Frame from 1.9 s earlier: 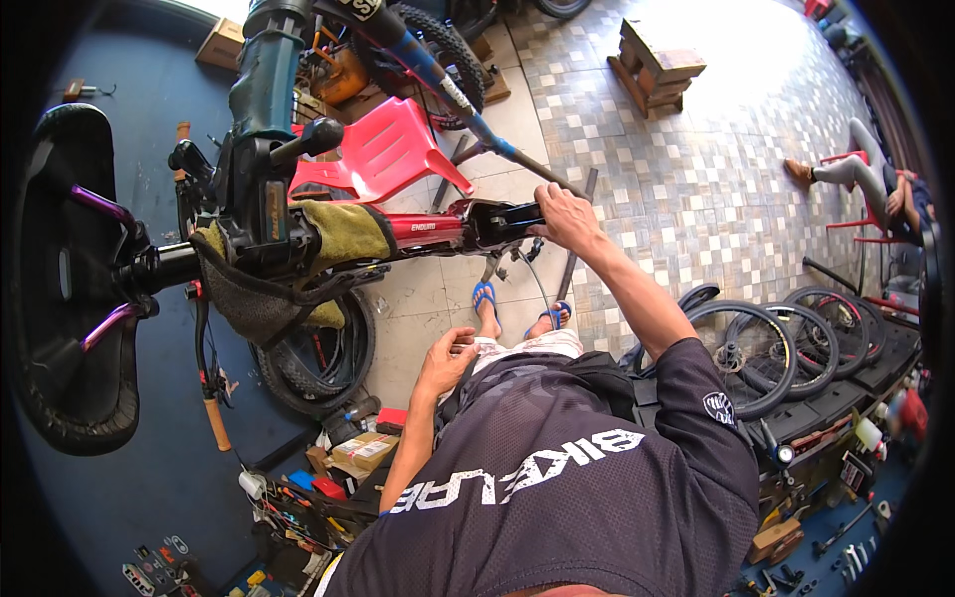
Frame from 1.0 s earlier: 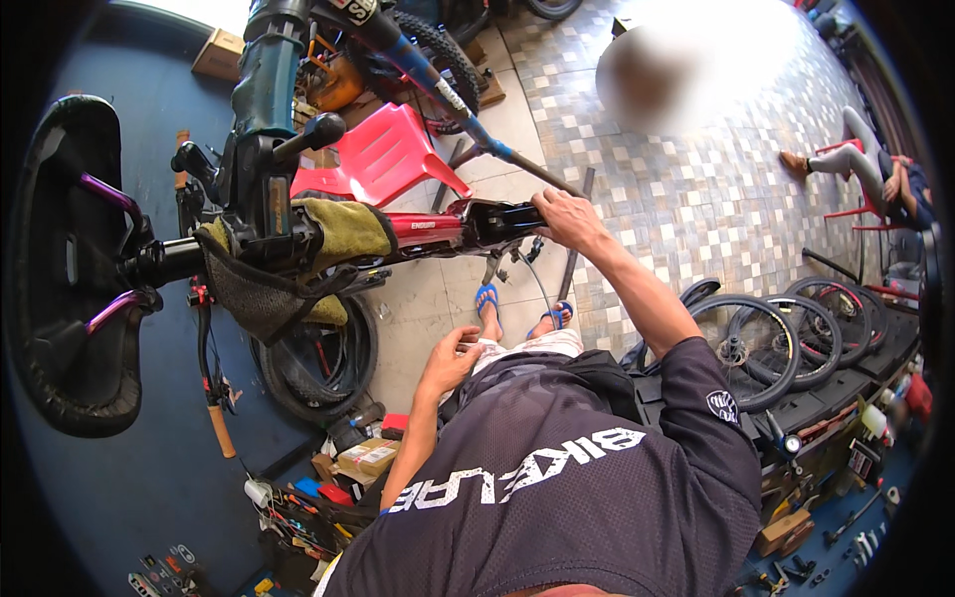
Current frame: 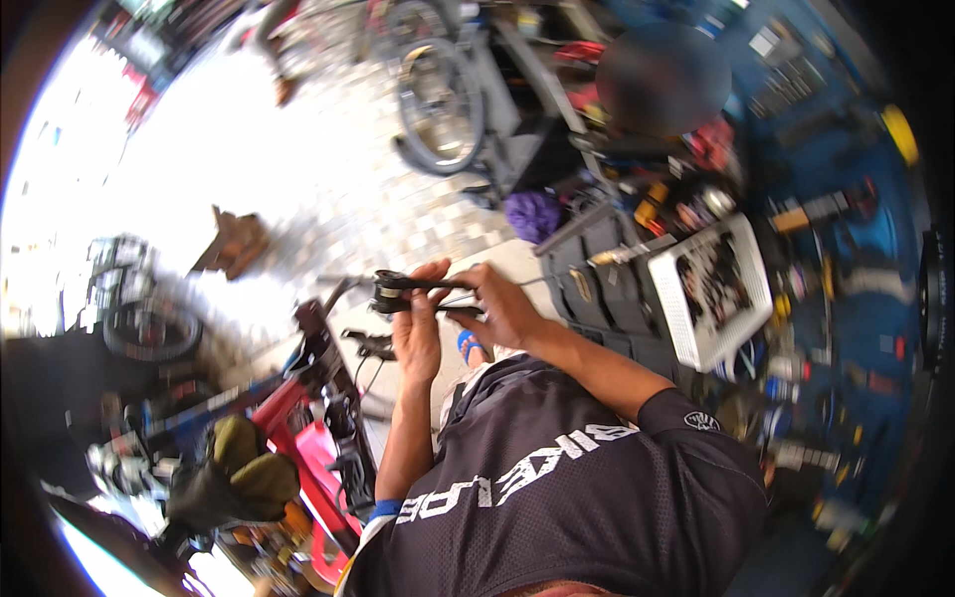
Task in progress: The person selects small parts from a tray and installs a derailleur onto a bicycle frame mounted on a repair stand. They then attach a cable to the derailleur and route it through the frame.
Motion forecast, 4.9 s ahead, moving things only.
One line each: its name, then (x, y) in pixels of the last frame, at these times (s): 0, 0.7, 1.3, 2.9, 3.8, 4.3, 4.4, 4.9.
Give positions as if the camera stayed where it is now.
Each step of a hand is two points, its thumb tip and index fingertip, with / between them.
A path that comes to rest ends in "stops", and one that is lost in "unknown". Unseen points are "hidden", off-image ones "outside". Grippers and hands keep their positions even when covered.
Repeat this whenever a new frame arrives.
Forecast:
black suspension rocker link: (410, 293) (634, 295) (625, 289) (681, 292) (673, 287) (678, 292) (680, 294) (668, 290)
left hand: (417, 293)/(428, 265) (645, 304)/(640, 304) (640, 302)/(630, 301) (699, 331)/(700, 303) (685, 319)/(686, 289) (692, 329)/(690, 294) (692, 333)/(692, 297) (685, 329)/(682, 295)
right hand: (455, 317)/(455, 281) (709, 336)/(714, 329) (737, 305)/(739, 296) (732, 325)/(723, 315) (706, 370)/(727, 358) (750, 364)/(756, 341) (736, 360)/(738, 337) (725, 346)/(722, 328)

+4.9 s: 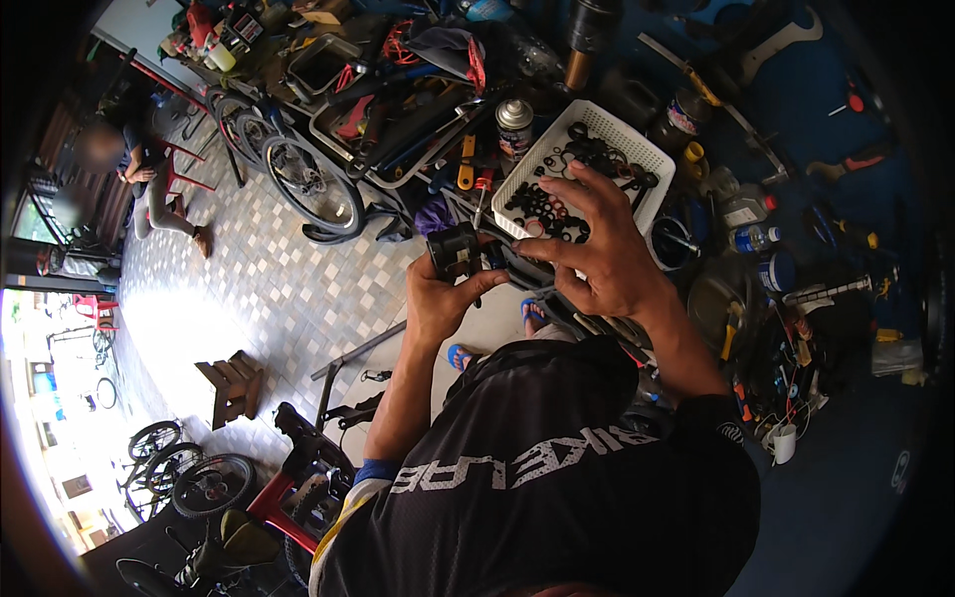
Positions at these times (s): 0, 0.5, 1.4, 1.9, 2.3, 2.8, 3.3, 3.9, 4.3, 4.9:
black suspension rocker link: (458, 252) (455, 257) (466, 259) (462, 254) (453, 255) (439, 256) (438, 262) (430, 265) (406, 265) (397, 261)
left hand: (505, 276)/(485, 244) (501, 280)/(487, 246) (494, 289)/(477, 245) (496, 284)/(467, 234) (493, 275)/(475, 240) (482, 273)/(462, 237) (480, 278)/(463, 245) (473, 283)/(459, 250) (461, 274)/(439, 243) (453, 272)/(429, 240)
right hand: (566, 264)/(529, 254) (551, 268)/(506, 263) (497, 252)/(483, 208) (509, 250)/(486, 199) (513, 257)/(503, 196) (536, 257)/(494, 255) (515, 261)/(479, 271) (509, 268)/(471, 280) (521, 273)/(470, 262) (519, 273)/(462, 261)

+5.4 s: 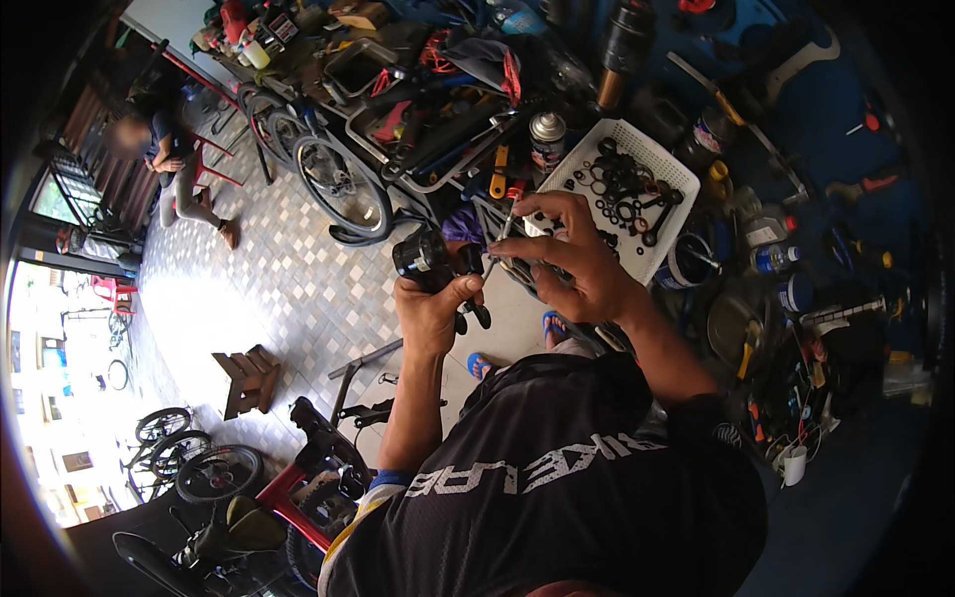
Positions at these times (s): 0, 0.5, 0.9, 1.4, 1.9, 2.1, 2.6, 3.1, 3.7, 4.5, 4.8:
black suspension rocker link: (431, 264) (432, 267) (436, 259) (449, 268) (450, 274) (447, 275) (454, 266) (447, 268) (439, 260) (455, 280) (457, 276)
left hand: (482, 279)/(462, 249) (479, 283)/(464, 251) (476, 279)/(472, 248) (479, 290)/(482, 263) (484, 299)/(483, 273) (482, 294)/(479, 272) (496, 287)/(492, 268) (485, 283)/(476, 262) (475, 283)/(472, 258) (468, 304)/(477, 282) (475, 300)/(485, 282)
right hand: (546, 275)/(497, 255) (530, 283)/(487, 269) (548, 284)/(510, 253) (529, 249)/(472, 255) (521, 239)/(469, 263) (540, 229)/(496, 243) (522, 253)/(481, 255) (529, 286)/(476, 260) (539, 298)/(481, 245) (513, 247)/(457, 270) (507, 241)/(457, 250)

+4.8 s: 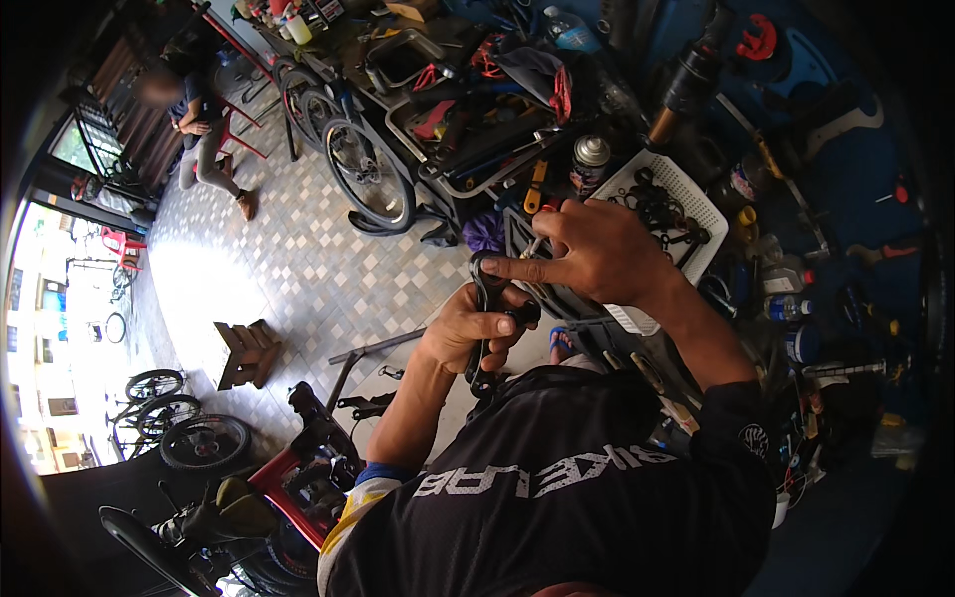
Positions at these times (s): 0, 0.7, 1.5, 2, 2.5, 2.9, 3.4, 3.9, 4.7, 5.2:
black suspension rocker link: (491, 293) (496, 295) (482, 299) (483, 290) (527, 290) (539, 290) (500, 278) (507, 305) (499, 308) (484, 322)
left hand: (508, 319)/(517, 301) (510, 323)/(525, 305) (496, 318)/(505, 299) (496, 313)/(506, 288) (533, 315)/(544, 293) (553, 318)/(559, 301) (525, 295)/(523, 278) (535, 330)/(532, 306) (528, 331)/(527, 308) (513, 342)/(510, 317)
right hand: (548, 266)/(499, 269) (549, 285)/(501, 290) (578, 301)/(538, 280) (606, 309)/(593, 272) (704, 360)/(715, 354) (700, 368)/(709, 363) (727, 319)/(728, 310) (570, 340)/(572, 306) (638, 253)/(637, 213) (634, 235)/(638, 209)

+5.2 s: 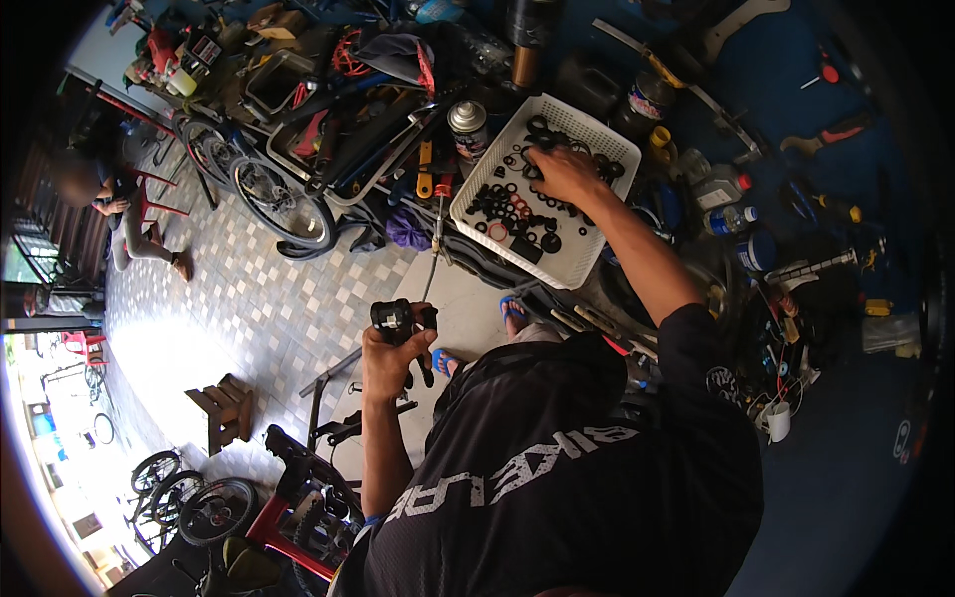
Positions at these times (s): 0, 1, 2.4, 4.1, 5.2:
black suspension rocker link: (398, 322) (422, 311) (354, 396) (436, 317) (412, 335)
left hand: (433, 334)/(425, 309) (453, 327)/(447, 303) (378, 395)/(369, 374) (455, 326)/(464, 314) (429, 339)/(439, 325)
right hand: (542, 187)/(540, 160) (569, 188)/(564, 179) (390, 350)/(368, 337) (565, 204)/(561, 188) (528, 192)/(517, 180)

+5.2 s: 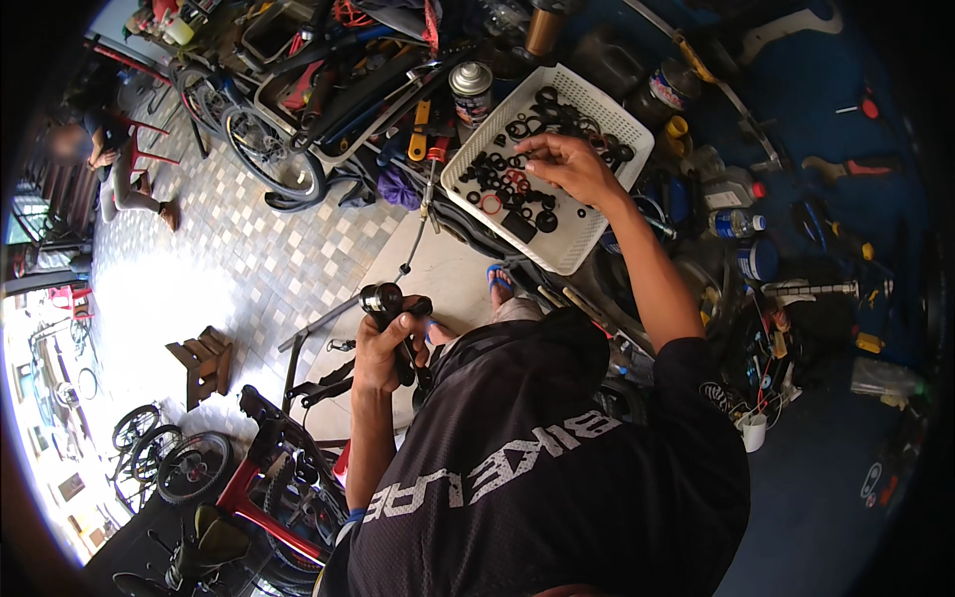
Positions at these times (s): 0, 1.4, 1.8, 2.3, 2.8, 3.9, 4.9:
right hand: (529, 167)/(518, 152) (508, 173)/(508, 154) (518, 159)/(518, 146) (534, 214)/(530, 196) (530, 200)/(512, 191) (513, 189)/(505, 173) (547, 169)/(538, 158)

